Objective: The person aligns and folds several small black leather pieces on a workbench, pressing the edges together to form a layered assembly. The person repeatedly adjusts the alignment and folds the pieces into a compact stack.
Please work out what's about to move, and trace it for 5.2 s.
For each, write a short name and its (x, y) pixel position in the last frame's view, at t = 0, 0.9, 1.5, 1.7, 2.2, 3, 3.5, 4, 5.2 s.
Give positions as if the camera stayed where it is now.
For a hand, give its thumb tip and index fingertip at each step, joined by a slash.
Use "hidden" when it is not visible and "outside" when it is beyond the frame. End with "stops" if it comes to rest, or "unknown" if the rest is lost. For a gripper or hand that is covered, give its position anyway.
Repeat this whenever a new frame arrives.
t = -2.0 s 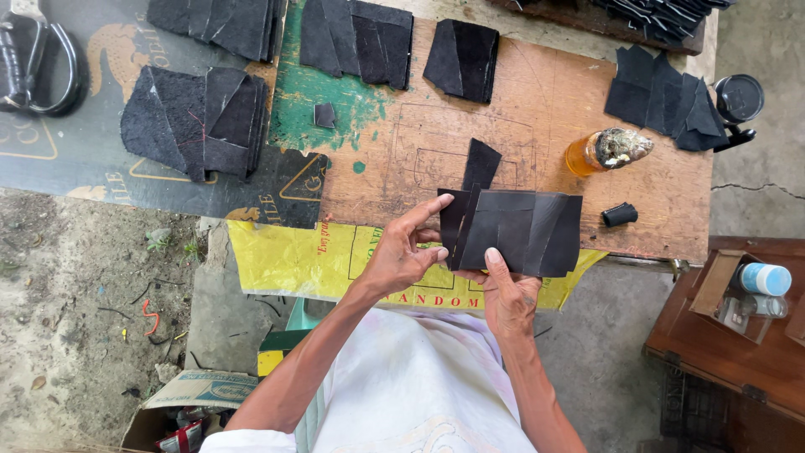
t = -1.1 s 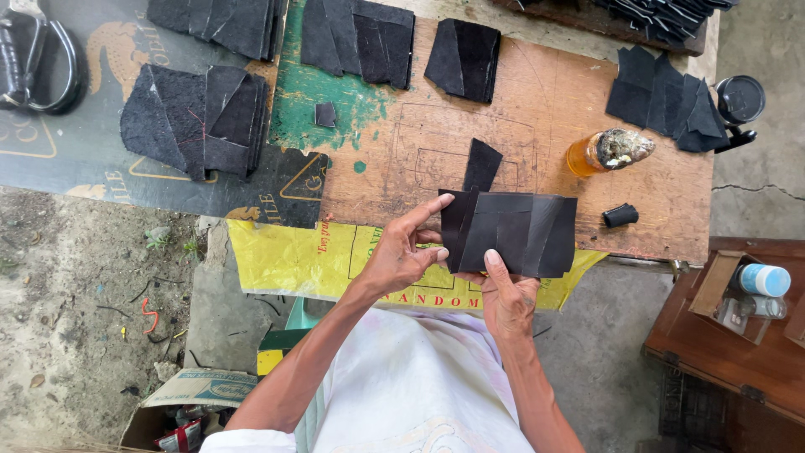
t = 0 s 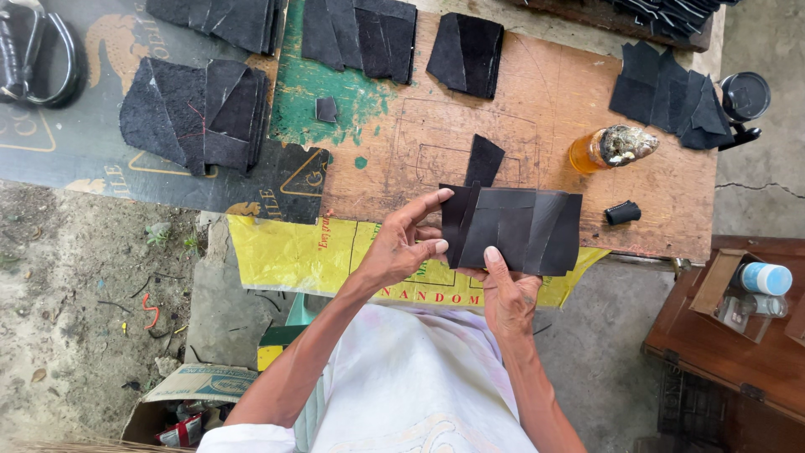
black leather patchwork panel: (522, 232) (524, 230) (505, 232) (495, 244) (488, 254) (494, 240) stops
small triangular black leather piece: (457, 214) (456, 212) (448, 213) (436, 227) (422, 238) (413, 221) (418, 221) stops
left hand: (445, 246)/(448, 190) (435, 244)/(419, 169) (432, 238)/(416, 186) (431, 261)/(412, 211) (420, 269)/(402, 227) (415, 262)/(413, 223) (419, 271)/(418, 225) stops
right hand: (491, 252)/(497, 229) (490, 252)/(500, 226) (484, 255)/(483, 237) (472, 267)/(478, 243) (459, 281)/(474, 254) (465, 262)/(471, 241) stops

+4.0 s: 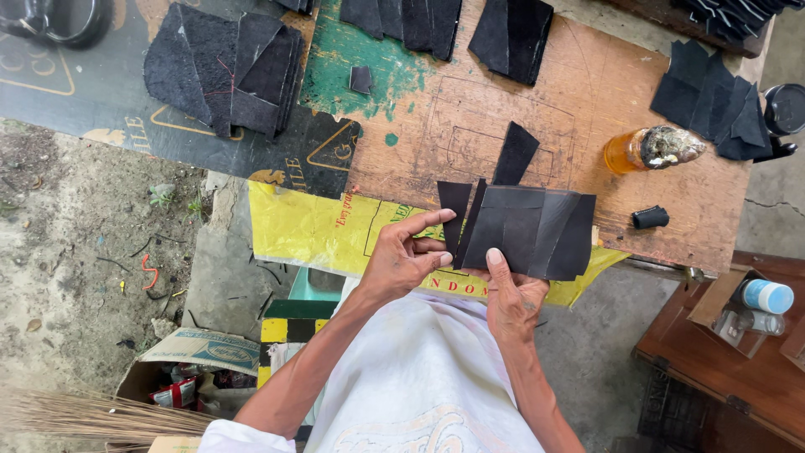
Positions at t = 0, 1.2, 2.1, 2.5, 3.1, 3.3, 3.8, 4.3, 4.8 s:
right hand: (495, 253)/(501, 233) (496, 251)/(503, 232) (494, 253)/(500, 235) (495, 253)/(498, 237) (496, 252)/(499, 236) (494, 252)/(501, 234) (472, 264)/(491, 243) (469, 263)/(482, 249) (468, 263)/(473, 261)

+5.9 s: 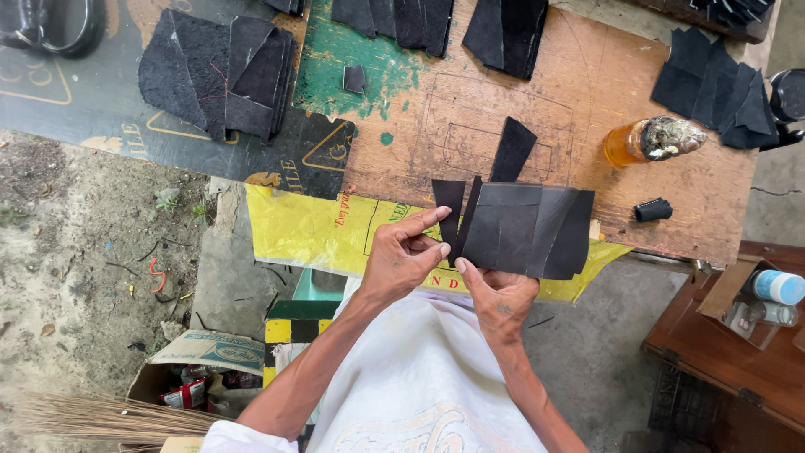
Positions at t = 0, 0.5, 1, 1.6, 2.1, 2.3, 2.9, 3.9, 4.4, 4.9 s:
black leather patchwork panel: (528, 229) (530, 232) (480, 244) (494, 265) (493, 269) (492, 270) (491, 270) stops
small triangular black leather piece: (449, 205) (451, 200) (450, 211) (460, 220) (457, 227) (456, 227) (461, 232) (449, 230) stops
left hand: (445, 249)/(444, 210) (456, 244)/(448, 205) (441, 263)/(439, 220) (448, 255)/(452, 224) (448, 260)/(451, 231) (447, 261)/(451, 231) (445, 266)/(455, 225) (442, 258)/(449, 228) (443, 260)/(451, 230) (450, 258)/(452, 229)
right hand: (464, 261)/(468, 257) (463, 261)/(472, 250) (496, 246)/(529, 197) (489, 242)/(483, 235) (481, 246)/(496, 245) (482, 246)/(491, 244) (477, 246)/(505, 252) (475, 246)/(494, 253) (475, 247)/(482, 249) (476, 247)/(478, 245)

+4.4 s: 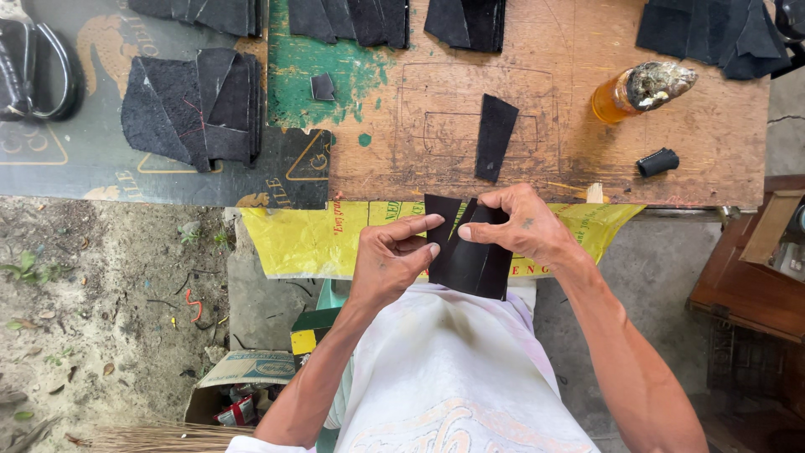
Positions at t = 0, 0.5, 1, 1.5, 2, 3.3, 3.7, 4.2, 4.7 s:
left hand: (435, 250)/(439, 219) (441, 248)/(439, 218) (439, 240)/(444, 208) (441, 245)/(444, 213) (442, 241)/(442, 211) (440, 235)/(437, 206) stops

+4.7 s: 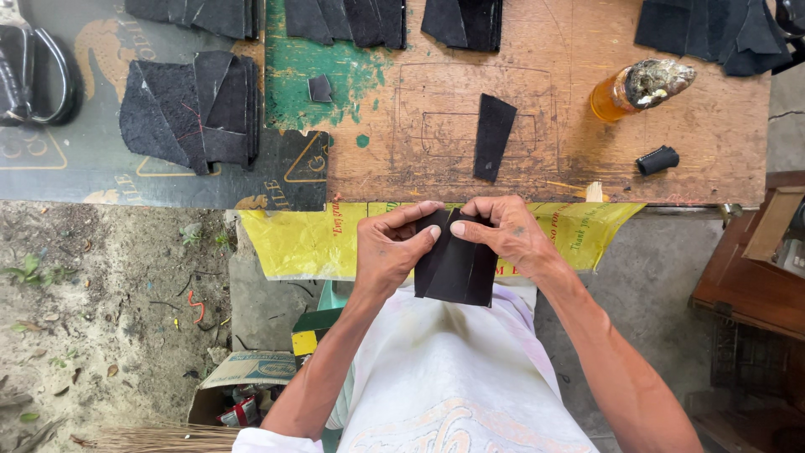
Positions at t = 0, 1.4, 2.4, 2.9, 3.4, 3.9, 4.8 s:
black leather patchwork panel: (464, 262) (454, 264) (453, 265) (465, 261) (473, 255) (478, 252) (469, 256)
left hand: (436, 231)/(436, 204) (432, 220)/(425, 205) (436, 220)/(425, 209) (414, 215)/(419, 198) (408, 212)/(419, 200) (405, 211)/(420, 203) (431, 224)/(424, 199)
right hand: (455, 228)/(461, 233) (448, 226)/(449, 234) (447, 228)/(449, 233) (463, 224)/(461, 230) (474, 215)/(468, 214) (475, 215)/(469, 209) (476, 233)/(464, 207)

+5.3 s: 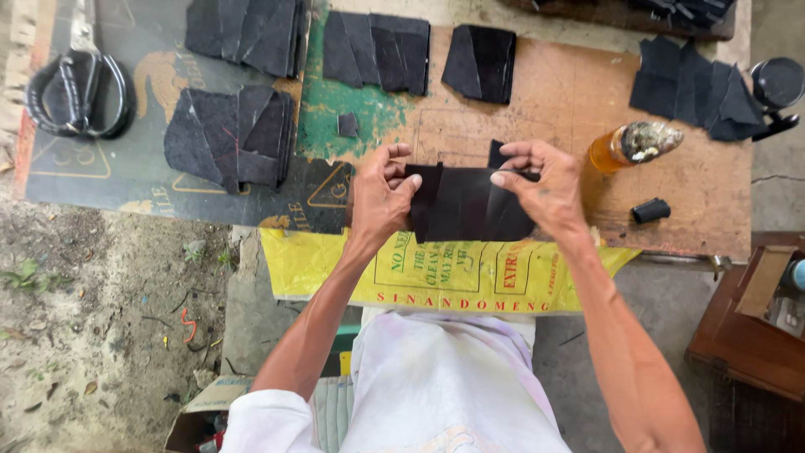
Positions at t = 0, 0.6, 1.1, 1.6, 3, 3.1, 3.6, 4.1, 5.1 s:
black leather patchwork panel: (482, 204) (477, 193) (481, 187) (475, 191) (477, 183) stops
small triangular black leather piece: (421, 189) (419, 184) (419, 188) (378, 196) (420, 173) stops
left hand: (418, 181)/(408, 151) (412, 168)/(409, 142) (420, 169)/(423, 162) (374, 199)/(357, 165) (413, 177)/(416, 158) stops
right hand: (495, 179)/(501, 153) (464, 208)/(463, 190) (445, 183)/(444, 153) (439, 191)/(450, 154) (446, 189)/(435, 164) stops

